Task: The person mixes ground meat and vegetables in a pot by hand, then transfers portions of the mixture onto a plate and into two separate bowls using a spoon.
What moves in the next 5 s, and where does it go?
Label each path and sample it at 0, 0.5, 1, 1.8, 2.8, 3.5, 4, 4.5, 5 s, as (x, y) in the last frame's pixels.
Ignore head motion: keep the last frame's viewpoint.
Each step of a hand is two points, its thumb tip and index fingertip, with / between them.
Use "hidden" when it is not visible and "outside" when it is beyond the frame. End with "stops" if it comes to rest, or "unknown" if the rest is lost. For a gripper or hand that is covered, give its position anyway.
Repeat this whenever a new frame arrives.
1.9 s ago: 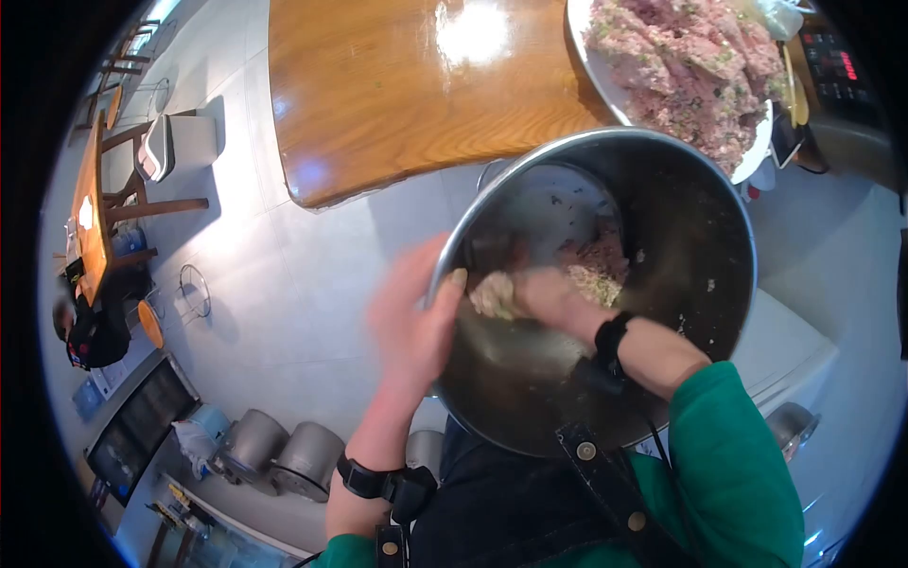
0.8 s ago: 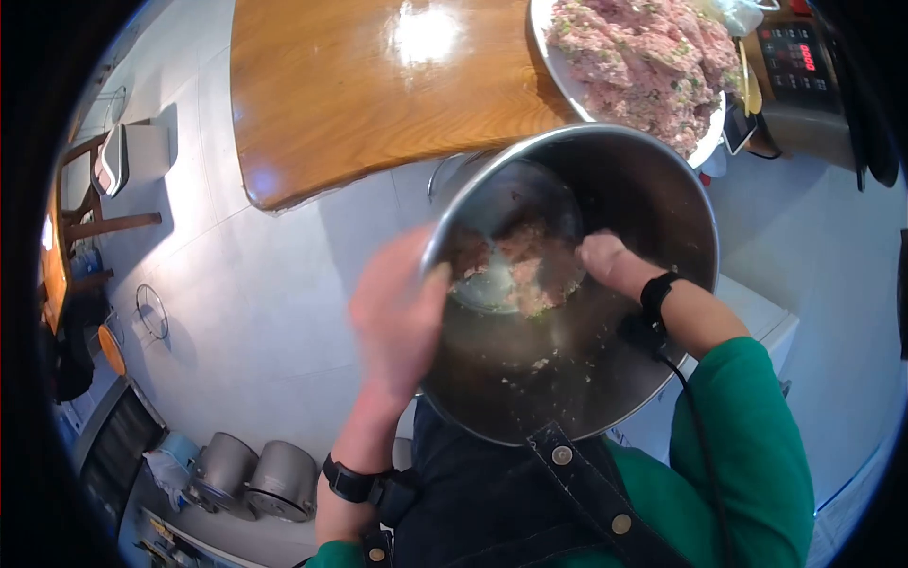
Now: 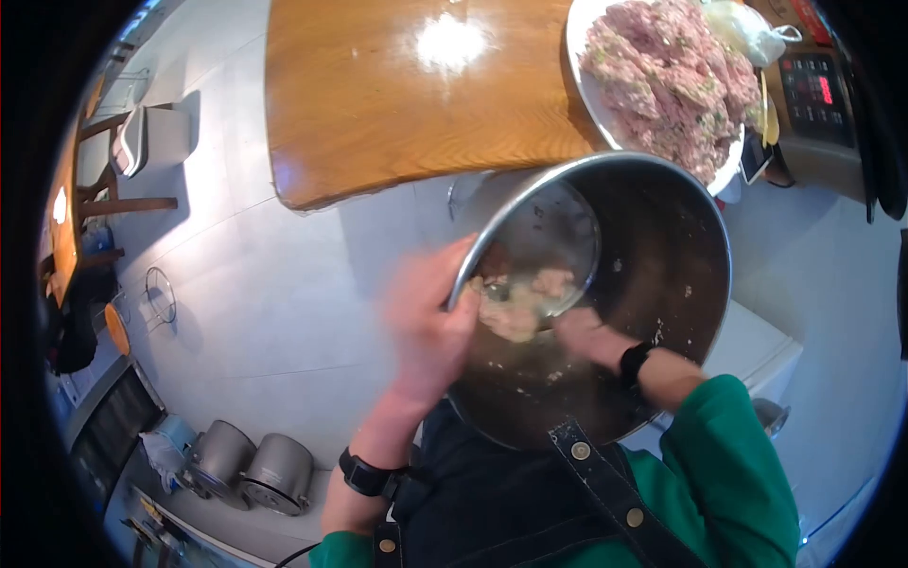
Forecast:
large steel pot: (586, 298) (578, 306) (599, 312) (598, 316) (605, 322) (602, 319) (609, 328) (603, 325) (613, 325)
wooden spoon: (533, 321) (516, 301) (496, 279) (493, 287) (532, 286) (486, 297) (498, 291) (518, 316) (537, 286)
left hand: (473, 281)/(472, 250) (472, 278)/(476, 243) (487, 280)/(483, 243) (483, 272)/(490, 238) (498, 266)/(500, 234) (499, 273)/(502, 238) (508, 266)/(519, 230) stops
right hand: (571, 329)/(567, 321) (516, 297)/(511, 289) (522, 290)/(523, 286) (528, 298)/(533, 292) (557, 288)/(555, 283) (510, 314)/(510, 310) (527, 303)/(525, 298) (539, 326)/(538, 325) (566, 305)/(559, 290)

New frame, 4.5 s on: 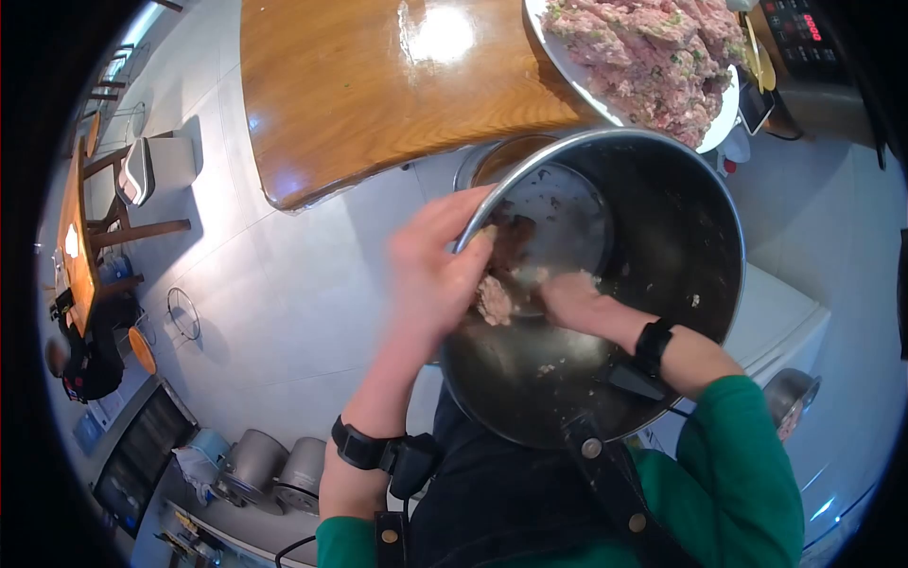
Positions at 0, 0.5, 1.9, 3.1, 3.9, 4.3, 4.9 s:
large steel pot: (592, 287) (605, 288) (614, 280) (617, 306) (601, 288) (575, 260) (574, 259)
wooden spoon: (522, 294) (537, 261) (502, 270) (629, 379) (780, 504) (763, 464) (780, 481)
left hand: (482, 231)/(492, 197) (485, 233)/(491, 195) (482, 242)/(481, 202) (481, 236)/(481, 198) (478, 241)/(495, 206) (456, 218)/(467, 183) (456, 215)/(463, 180)
right hand: (544, 303)/(543, 302) (569, 277)/(561, 262) (516, 272)/(518, 271) (638, 409)/(631, 369) (769, 521)/(778, 500) (755, 476)/(766, 471) (757, 512)/(768, 501)

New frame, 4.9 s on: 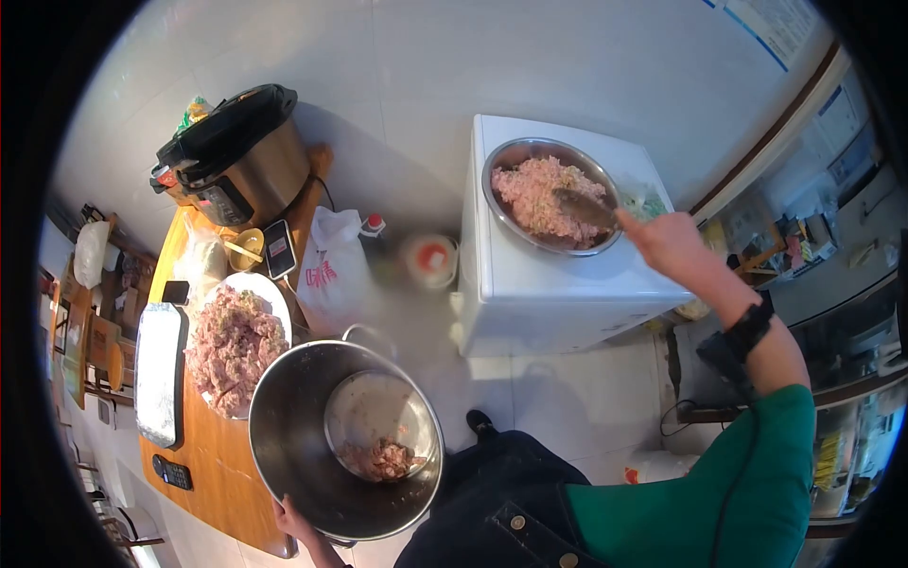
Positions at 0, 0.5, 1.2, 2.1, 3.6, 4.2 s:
large steel pot: (346, 439) (348, 439) (341, 442) (308, 446) (338, 437) (339, 436)
wooden spoon: (587, 209) (576, 190) (448, 220) (370, 462) (330, 447) (328, 436)
right hand: (638, 234)/(625, 215) (608, 223)/(603, 201) (489, 256)/(480, 234) (375, 455)/(381, 452) (345, 450)/(339, 439) (339, 444)/(336, 429)

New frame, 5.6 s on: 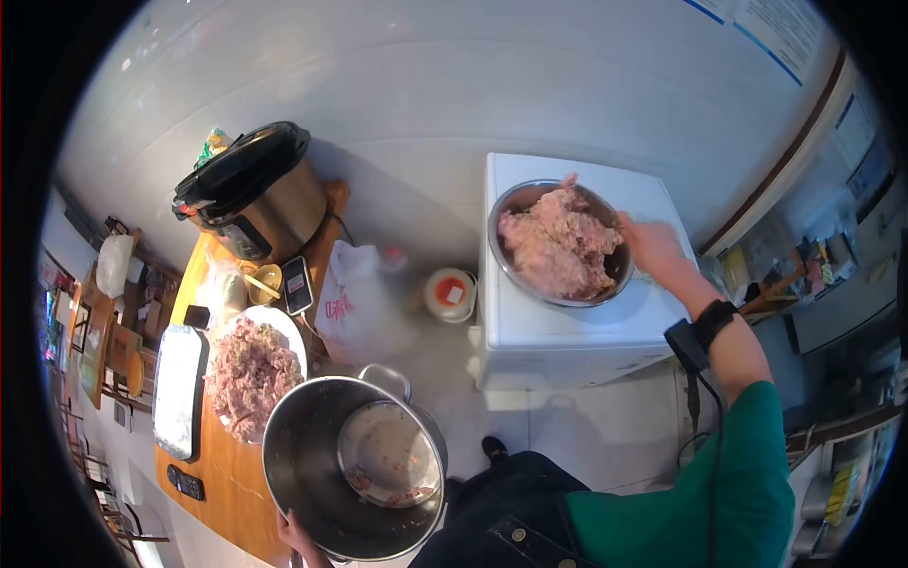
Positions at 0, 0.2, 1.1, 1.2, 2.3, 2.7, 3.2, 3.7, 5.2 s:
large steel pot: (355, 467) (354, 464) (329, 481) (329, 478) (303, 475) stops
wooden spoon: (602, 212) (614, 195) (347, 458) (350, 455) (376, 494) (400, 475) (392, 471) (367, 480) (383, 466)
right hand: (628, 236)/(617, 214) (645, 232)/(641, 208) (362, 449)/(362, 448) (363, 446)/(363, 445) (379, 483)/(383, 480) (400, 465)/(404, 462) (393, 463)/(398, 459) (374, 480)/(381, 475) (383, 458)/(389, 451)

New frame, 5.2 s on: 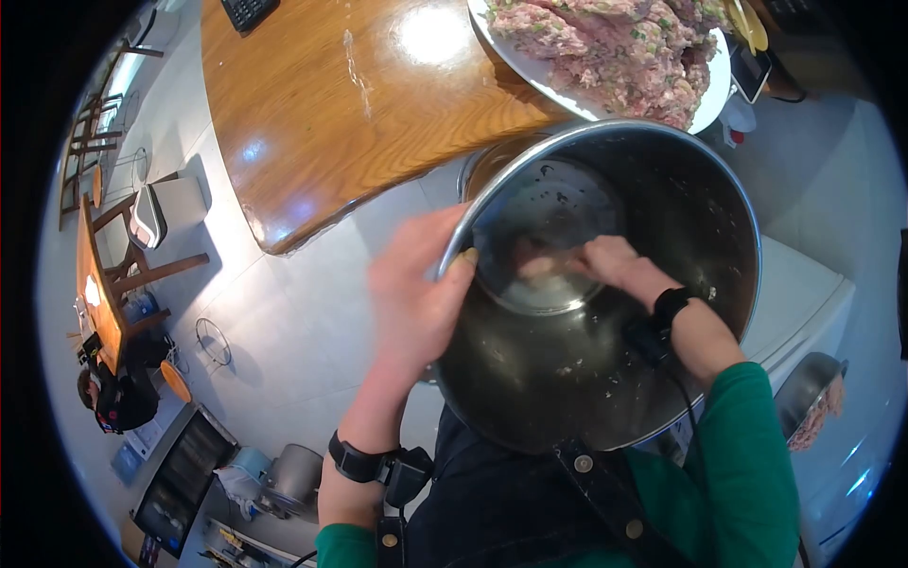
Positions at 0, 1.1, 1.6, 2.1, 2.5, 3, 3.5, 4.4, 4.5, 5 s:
large steel pot: (596, 285) (607, 297) (607, 285) (626, 310) stops
wooden spoon: (553, 263) (582, 273) (561, 209) (580, 219) hidden (754, 44) (727, 12) (745, 59) (750, 59) outside
right hand: (572, 266)/(578, 262) (583, 279)/(592, 291) (560, 218)/(560, 232) (590, 249)/(581, 256) (839, 178)/(844, 111) (772, 131)/(770, 54) (764, 131)/(759, 43) (751, 129)/(752, 64) (759, 128)/(761, 64) (723, 53)/(728, 6)

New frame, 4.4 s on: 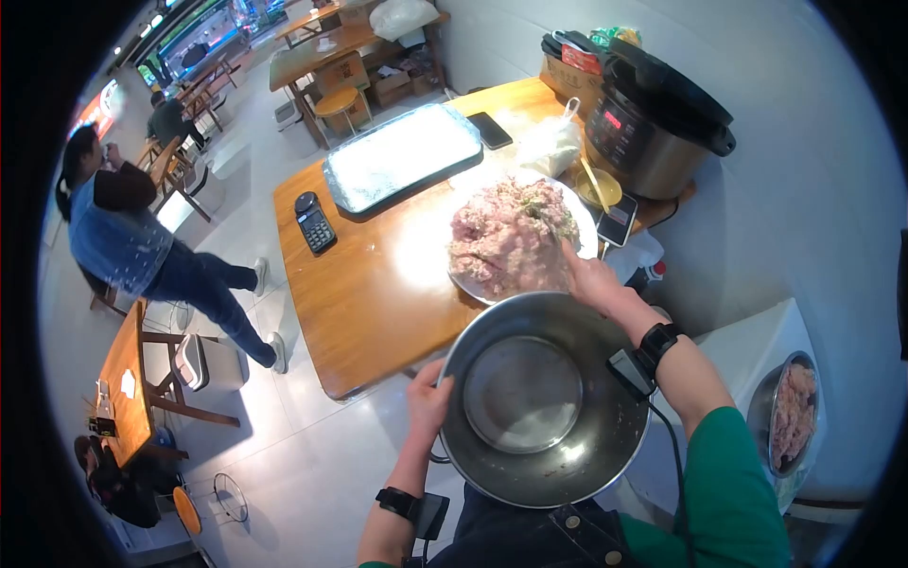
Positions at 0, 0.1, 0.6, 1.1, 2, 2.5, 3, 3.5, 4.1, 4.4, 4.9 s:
large steel pot: (543, 399) (543, 400) (541, 397) (540, 398) (537, 403) (541, 396) (540, 397) (525, 394) (539, 395) stops
wooden spoon: (558, 239) (560, 237) (542, 201) (529, 226) (550, 315) (598, 369) (604, 368) (596, 371) (605, 368) stops
left hand: (450, 378)/(452, 365) (449, 378)/(451, 364) (450, 380)/(450, 364) (450, 379)/(450, 363) (452, 375)/(451, 362) (454, 373)/(450, 356) (446, 398)/(430, 383) (434, 399)/(432, 387) stops
right hand: (573, 273)/(564, 238) (576, 269)/(569, 234) (558, 239)/(555, 206) (565, 274)/(554, 232) (580, 362)/(575, 320) (605, 419)/(613, 384) (606, 418)/(617, 386) (599, 422)/(611, 390) (608, 415)/(620, 385) stops

